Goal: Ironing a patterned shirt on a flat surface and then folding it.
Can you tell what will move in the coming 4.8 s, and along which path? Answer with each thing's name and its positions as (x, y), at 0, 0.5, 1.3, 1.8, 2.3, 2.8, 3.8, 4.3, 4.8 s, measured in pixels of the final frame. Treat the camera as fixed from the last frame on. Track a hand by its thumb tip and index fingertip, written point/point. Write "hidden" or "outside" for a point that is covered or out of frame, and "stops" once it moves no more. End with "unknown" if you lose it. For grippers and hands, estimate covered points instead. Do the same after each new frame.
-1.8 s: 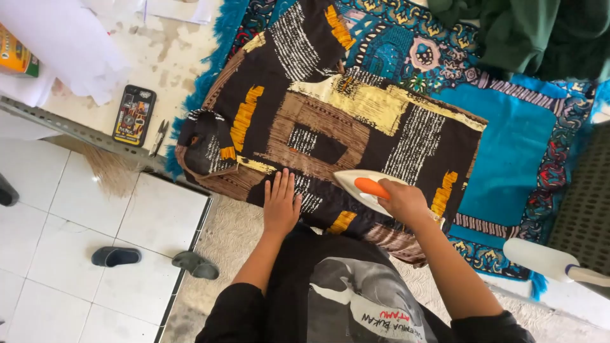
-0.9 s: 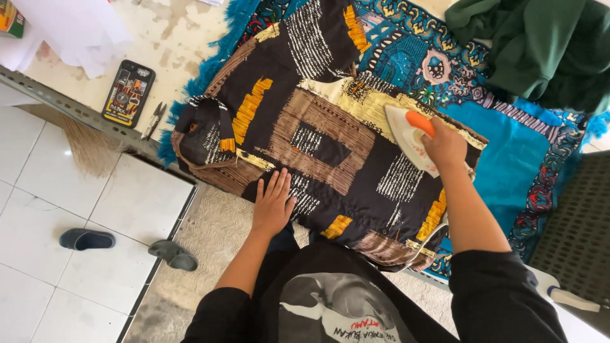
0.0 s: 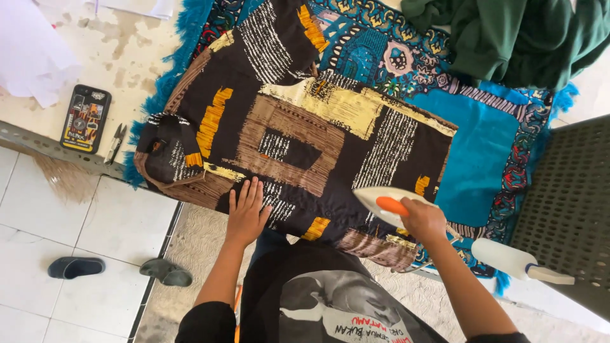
white iron with orange handle: (393, 207) (434, 135) (393, 203) (384, 216) (376, 206) (378, 206) (376, 202) (389, 220) (386, 227)
right hand: (404, 213)/(404, 205) (440, 139)/(448, 128) (405, 212)/(407, 203) (395, 226)/(388, 212) (389, 215)/(372, 203) (392, 214)/(377, 208) (388, 205)/(374, 198) (402, 229)/(398, 220) (395, 240)/(398, 230)

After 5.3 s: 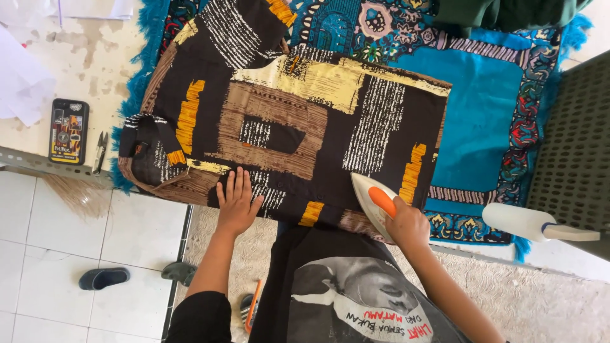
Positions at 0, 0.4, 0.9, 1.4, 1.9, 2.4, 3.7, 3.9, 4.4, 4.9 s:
white iron with orange handle: (379, 204) (395, 193) (422, 122) (412, 167) (419, 156) (427, 138) (358, 95) (344, 127) (349, 76) (333, 82)
left hand: (263, 195)/(248, 172) (263, 196)/(247, 173) (263, 195)/(247, 173) (263, 196)/(247, 172) (262, 197)/(246, 173) (263, 196)/(246, 173) (257, 176)/(248, 176) (264, 118)/(264, 109) (290, 55)/(285, 45) (283, 37)/(277, 41)
right hand: (390, 217)/(395, 208) (402, 206)/(408, 195) (429, 126)/(437, 122) (414, 182)/(422, 169) (421, 165)/(432, 160) (429, 144)/(438, 141) (362, 102)/(369, 85) (356, 135)/(349, 125) (360, 82)/(360, 71) (344, 88)/(341, 79)

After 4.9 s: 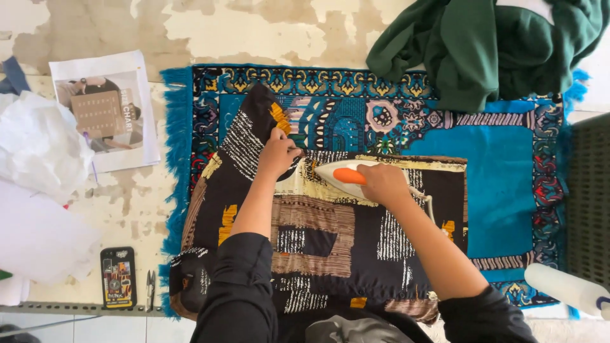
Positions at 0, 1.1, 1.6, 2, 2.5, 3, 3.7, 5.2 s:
white iron with orange handle: (355, 178) (343, 222) (324, 196) (325, 244) (332, 260) (321, 262) (344, 244) (248, 200)
left hand: (300, 149)/(294, 152) (263, 223)/(256, 202) (246, 237)/(234, 216) (246, 237)/(234, 215) (253, 242)/(237, 223) (259, 278)/(243, 255) (184, 274)/(168, 256) (200, 276)/(166, 258)
right hand: (366, 184)/(361, 173) (355, 234)/(349, 223) (333, 202)/(335, 191) (339, 258)/(335, 245) (346, 270)/(340, 259) (335, 273)/(327, 260) (354, 254)/(354, 239) (255, 205)/(255, 191)

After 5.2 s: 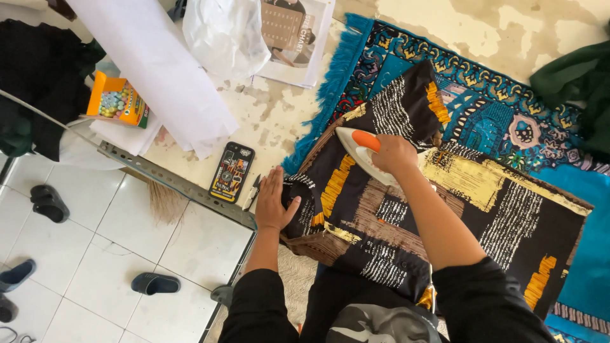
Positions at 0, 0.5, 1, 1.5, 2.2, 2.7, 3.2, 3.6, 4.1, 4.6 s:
white iron with orange handle: (367, 151) (359, 155) (335, 189) (347, 152) (359, 147) (365, 217) (409, 243) (369, 223) (441, 244) (433, 203)
right hand: (374, 157)/(376, 146) (371, 161)/(373, 154) (342, 202)/(346, 188) (353, 158)/(357, 149) (368, 152)/(371, 143) (380, 229)/(375, 217) (424, 254)/(418, 244) (383, 230)/(376, 220) (453, 257)/(454, 247) (440, 215)/(444, 202)

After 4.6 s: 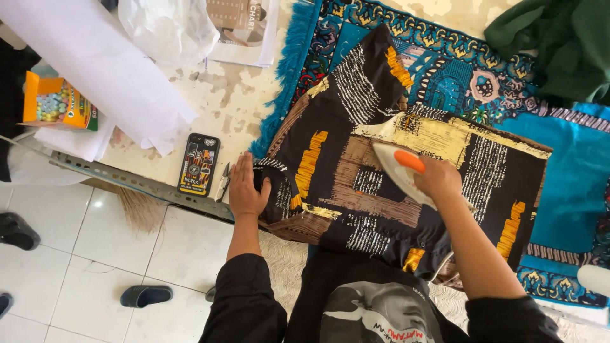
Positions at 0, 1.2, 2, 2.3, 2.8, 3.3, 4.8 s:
white iron with orange handle: (407, 169) (377, 162) (408, 217) (439, 208) (496, 252) (412, 226) (443, 275)
right hand: (415, 179)/(418, 166) (391, 173)/(388, 161) (425, 228)/(418, 218) (450, 219)/(450, 208) (497, 255)/(506, 259) (413, 225)/(426, 216) (443, 283)/(455, 276)

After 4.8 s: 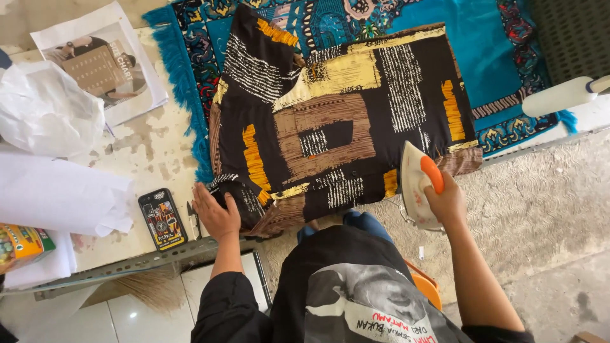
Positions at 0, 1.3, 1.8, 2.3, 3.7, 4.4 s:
white iron with orange handle: (422, 183) (336, 181) (336, 185) (340, 187) (303, 208) (298, 194)
left hand: (227, 194)/(199, 182) (277, 196)/(255, 198) (271, 196)/(268, 204) (268, 196)/(267, 204) (273, 208)/(270, 205) (276, 209)/(271, 203)
right hand: (425, 189)/(432, 177) (336, 184)/(346, 171) (335, 185)/(347, 176) (338, 190)/(350, 183) (304, 216)/(312, 205) (299, 203)/(307, 192)

